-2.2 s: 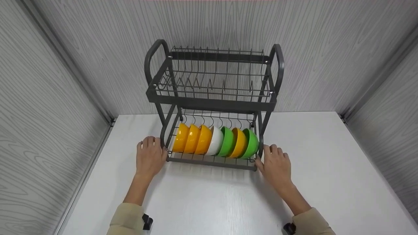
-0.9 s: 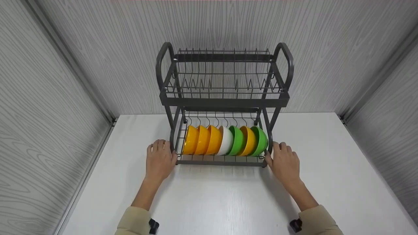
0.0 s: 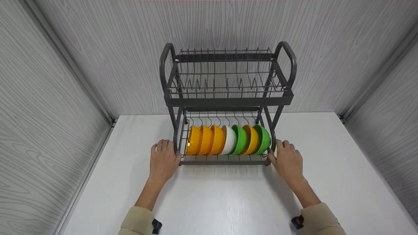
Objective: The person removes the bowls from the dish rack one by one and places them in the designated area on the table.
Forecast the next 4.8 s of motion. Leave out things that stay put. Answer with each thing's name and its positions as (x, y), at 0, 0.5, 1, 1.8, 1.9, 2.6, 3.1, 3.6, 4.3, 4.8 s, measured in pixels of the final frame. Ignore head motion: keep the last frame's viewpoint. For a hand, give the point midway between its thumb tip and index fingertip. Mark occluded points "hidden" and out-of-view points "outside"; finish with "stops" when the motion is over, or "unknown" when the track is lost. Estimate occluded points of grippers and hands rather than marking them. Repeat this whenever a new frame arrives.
right hand: (271, 144) (271, 145) (271, 144) (272, 143) (273, 143) (271, 143) (267, 141) (261, 140) (259, 138) (256, 138)

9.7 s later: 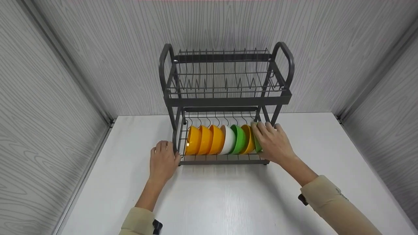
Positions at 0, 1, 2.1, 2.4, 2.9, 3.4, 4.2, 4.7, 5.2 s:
green bowl: (259, 138) (257, 136) (256, 134) (257, 133) (260, 132) (263, 133) (265, 138) (266, 142) (266, 151)
right hand: (252, 134) (252, 131) (252, 127) (253, 126) (256, 124) (260, 128) (264, 136) (266, 142) (265, 151)

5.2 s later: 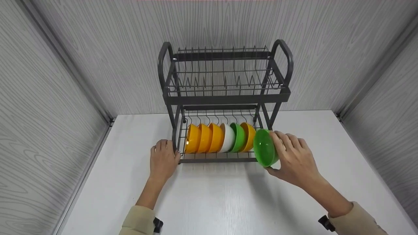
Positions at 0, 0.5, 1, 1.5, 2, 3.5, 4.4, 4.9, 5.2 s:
green bowl: (265, 148) (263, 159) (263, 167) (261, 174) (262, 177) (261, 184) (264, 184) (267, 185) (270, 185)
right hand: (264, 148) (262, 159) (262, 166) (262, 173) (262, 177) (262, 183) (266, 183) (270, 184) (272, 185)

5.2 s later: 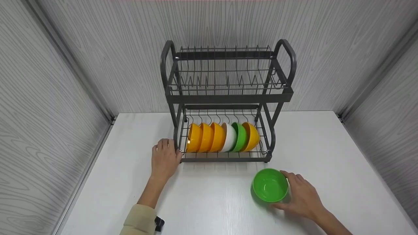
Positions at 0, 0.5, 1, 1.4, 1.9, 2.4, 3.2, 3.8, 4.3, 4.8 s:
right hand: (273, 185) (275, 186) (275, 185) (278, 186) (278, 186) (279, 184) (273, 167) (264, 156) (258, 148) (254, 144)

